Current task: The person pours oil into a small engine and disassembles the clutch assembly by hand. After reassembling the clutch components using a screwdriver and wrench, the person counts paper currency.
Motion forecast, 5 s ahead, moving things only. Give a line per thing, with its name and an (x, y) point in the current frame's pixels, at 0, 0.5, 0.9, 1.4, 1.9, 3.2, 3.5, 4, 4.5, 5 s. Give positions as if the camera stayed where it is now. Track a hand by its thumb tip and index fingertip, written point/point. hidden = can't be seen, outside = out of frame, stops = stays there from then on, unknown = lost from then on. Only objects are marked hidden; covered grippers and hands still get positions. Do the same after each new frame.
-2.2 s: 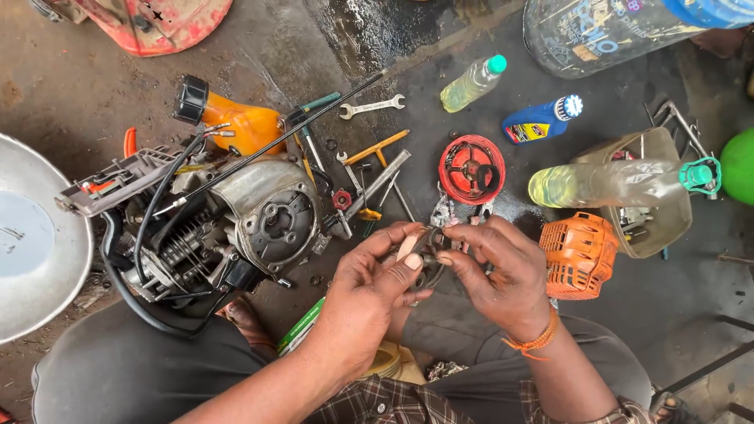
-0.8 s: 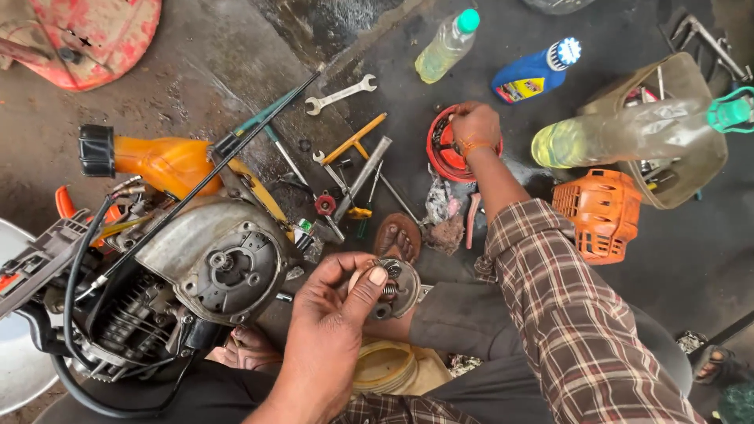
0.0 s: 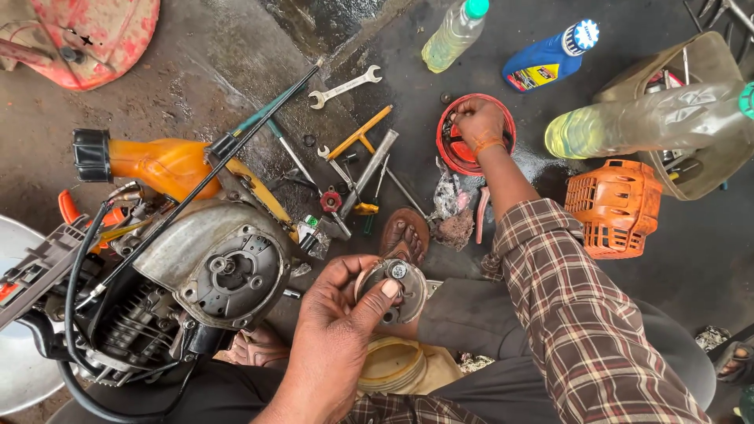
round metal clutch assembly with spring: (392, 292) (398, 293) (392, 284) (372, 299) (392, 394) (384, 418) (394, 395) (373, 299) (357, 291) (378, 290)
small metal clutch bolt: hidden hidden hidden hidden (399, 299) (410, 329) (407, 304) (393, 324) (371, 300) (396, 312)
left hand: (390, 287)/(384, 266) (392, 284)/(390, 268) (374, 272)/(372, 268) (360, 270)/(366, 269) (385, 308)/(407, 327) (402, 336)/(417, 342) (398, 318)/(420, 324) (361, 292)/(356, 269) (338, 287)/(334, 269) (355, 283)/(357, 266)
right hand: (452, 118)/(459, 116) (459, 112)/(464, 109) (460, 107)/(469, 110) (446, 134)/(446, 137) (407, 296)/(402, 298) (419, 356)/(423, 328) (419, 323)/(409, 301) (419, 327)/(410, 315) (389, 312)/(383, 294) (413, 244)/(424, 227)

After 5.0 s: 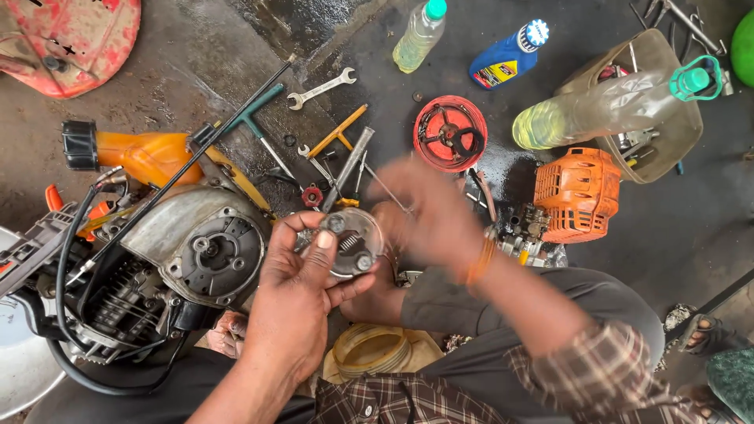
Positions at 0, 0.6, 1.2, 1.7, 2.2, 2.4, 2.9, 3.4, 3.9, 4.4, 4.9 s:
round metal clutch assembly with spring: (348, 243) (372, 231) (370, 238) (378, 263) (375, 256) (377, 251) (378, 236) (373, 233) (351, 220) (345, 298) (310, 334)
left hand: (326, 235)/(328, 223) (370, 225)/(360, 223) (388, 247)/(372, 234) (399, 276)/(377, 247) (381, 265)/(383, 235) (373, 249)/(379, 225) (382, 248)/(373, 209) (384, 251)/(371, 207) (366, 246)/(342, 191) (333, 337)/(318, 278) (281, 372)/(270, 334)
right hand: (379, 203)/(388, 189) (433, 94)/(440, 94) (391, 165)/(388, 156) (408, 251)/(397, 240) (436, 167)/(430, 162) (455, 91)/(454, 88) (441, 93)/(459, 85) (444, 91)/(458, 95) (388, 140)/(390, 134) (375, 287)/(363, 263) (319, 354)/(309, 303)

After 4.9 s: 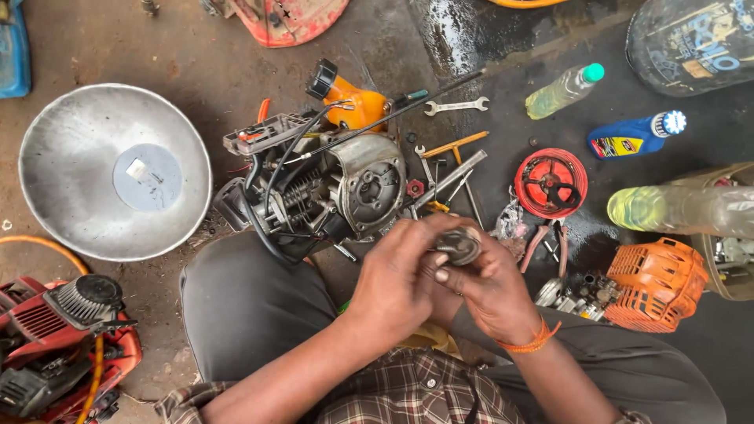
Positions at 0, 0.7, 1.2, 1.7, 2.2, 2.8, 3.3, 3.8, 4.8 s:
round metal clutch assembly with spring: (454, 246) (435, 238) (425, 251) (420, 235) (390, 215) (353, 225) (341, 223) (339, 218) (346, 219)
left hand: (430, 262)/(453, 219) (418, 267)/(404, 250) (405, 274)/(405, 250) (400, 262)/(389, 243) (364, 242)/(316, 196) (355, 240)/(280, 191) (361, 236)/(292, 191) (369, 243)/(311, 188) (354, 240)/(317, 187)
right hand: (441, 273)/(441, 232) (447, 245)/(445, 219) (427, 259)/(416, 238) (425, 242)/(428, 222) (405, 211)/(398, 201) (385, 213)/(360, 189) (367, 220)/(342, 191) (350, 220)/(343, 202) (349, 197)/(366, 204)

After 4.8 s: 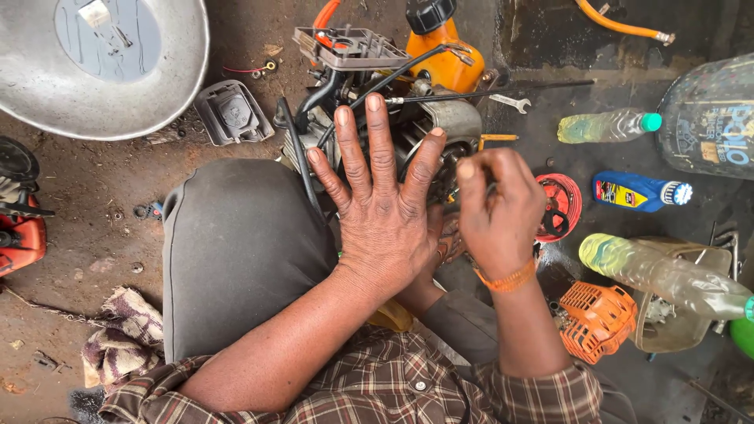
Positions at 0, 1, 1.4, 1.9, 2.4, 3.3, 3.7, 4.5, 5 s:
round metal clutch assembly with spring: (445, 177) (443, 169) (443, 165) (452, 154) (461, 160) hidden hidden hidden hidden
left hand: (438, 202)/(438, 128) (430, 197)/(433, 122) (420, 204)/(434, 124) (415, 120)/(426, 15) (440, 165)/(479, 130) (429, 177)/(478, 131) (434, 181)/(481, 131) (437, 176)/(482, 133) (443, 182)/(483, 131)
right hand: (463, 154)/(472, 168) (456, 205)/(454, 188) (444, 202)/(449, 188) (446, 199)/(452, 183) (446, 197)/(457, 183) (445, 187)/(455, 183) (449, 183)/(455, 193) stops

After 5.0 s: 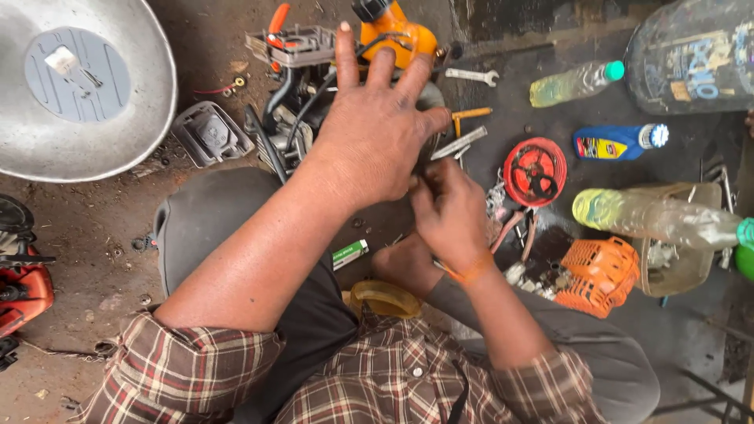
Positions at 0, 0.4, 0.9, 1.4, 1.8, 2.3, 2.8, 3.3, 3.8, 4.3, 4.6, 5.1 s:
round metal clutch assembly with spring: hidden hidden hidden hidden hidden (424, 155) (426, 155) (426, 147) (424, 158) (410, 164) (411, 164) (419, 157)
left hand: (408, 170)/(437, 115) (411, 170)/(444, 112) (413, 156)/(429, 131) (415, 154)/(428, 132) (411, 150)/(427, 137) (410, 161)/(428, 136) (409, 159)/(430, 136) (412, 159)/(433, 128) (408, 155)/(428, 135) (371, 17)/(366, 1) (372, 51)/(340, 26) (382, 54)/(340, 25)
right hand: (418, 169)/(425, 182) (421, 166)/(423, 178) (417, 172)/(422, 177) (417, 174)/(422, 176) (407, 183)/(424, 181) (415, 175)/(426, 179) (413, 177)/(426, 183) (413, 177)/(425, 183) (414, 177)/(432, 174) (415, 156)/(436, 160) (420, 145)/(438, 158) (429, 140)/(439, 154)

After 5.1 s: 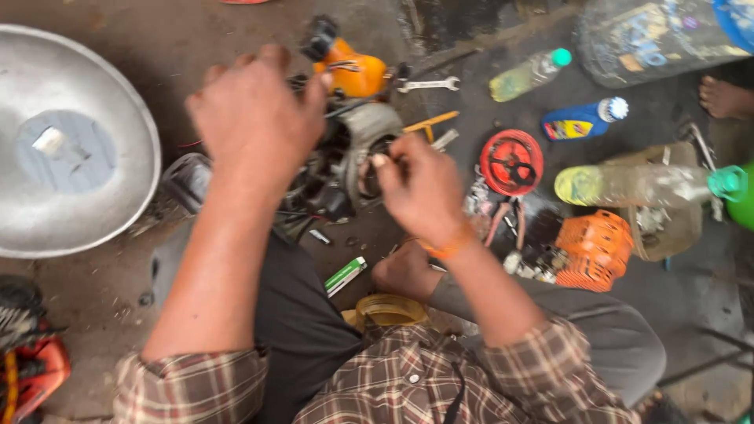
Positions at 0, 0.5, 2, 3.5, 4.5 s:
left hand: (322, 82)/(279, 64) (319, 79)/(277, 58) (314, 78)/(276, 62) (304, 75)/(276, 68) (327, 80)/(288, 62)
right hand: (381, 151)/(397, 163) (382, 144)/(392, 164) (380, 142)/(396, 156) (382, 176)/(396, 179) (391, 177)/(405, 185)

